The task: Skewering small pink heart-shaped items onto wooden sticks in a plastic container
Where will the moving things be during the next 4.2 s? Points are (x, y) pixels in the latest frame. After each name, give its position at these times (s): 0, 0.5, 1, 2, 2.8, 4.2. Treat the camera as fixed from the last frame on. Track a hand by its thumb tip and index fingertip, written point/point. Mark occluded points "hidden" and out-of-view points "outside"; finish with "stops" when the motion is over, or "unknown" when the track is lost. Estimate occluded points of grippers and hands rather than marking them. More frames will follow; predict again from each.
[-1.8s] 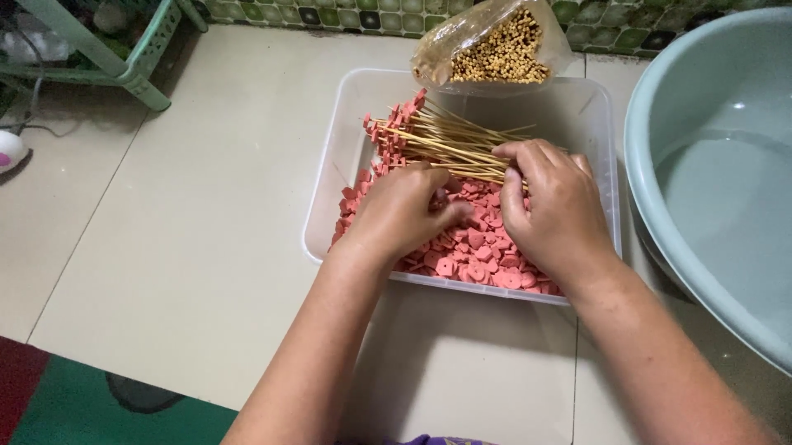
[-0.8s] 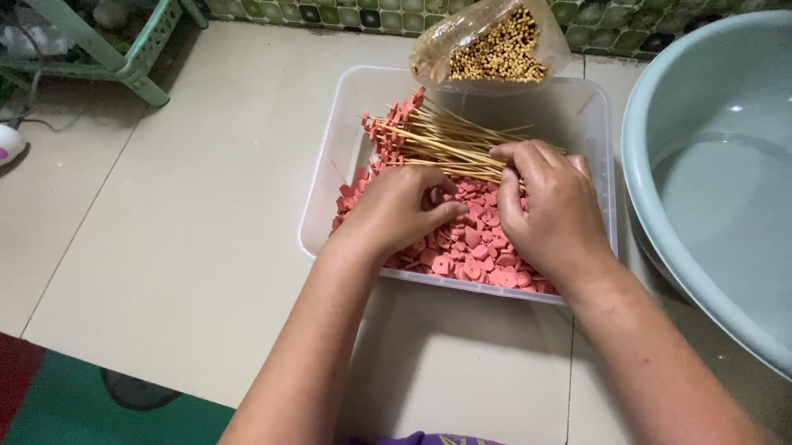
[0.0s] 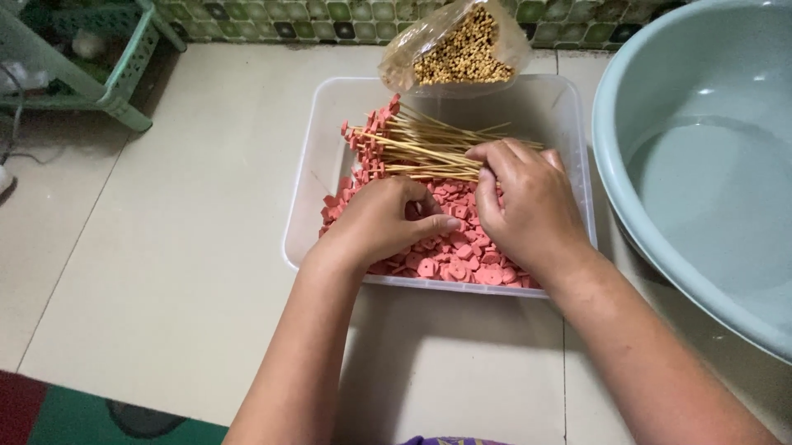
bundle of wooden skewers with pink pieces: (427, 148) (436, 142) (441, 133) (433, 136) (437, 130) (430, 132)
left hand: (450, 230)/(432, 227) (456, 256)/(439, 235) (456, 221)/(439, 218) (451, 205)/(434, 199) (444, 193)/(432, 194) (434, 216)/(432, 201)
right hand: (484, 173)/(468, 160) (488, 178)/(472, 163) (498, 169)/(479, 159) (492, 179)/(482, 179) (498, 174)/(485, 170) (490, 172)/(487, 172)

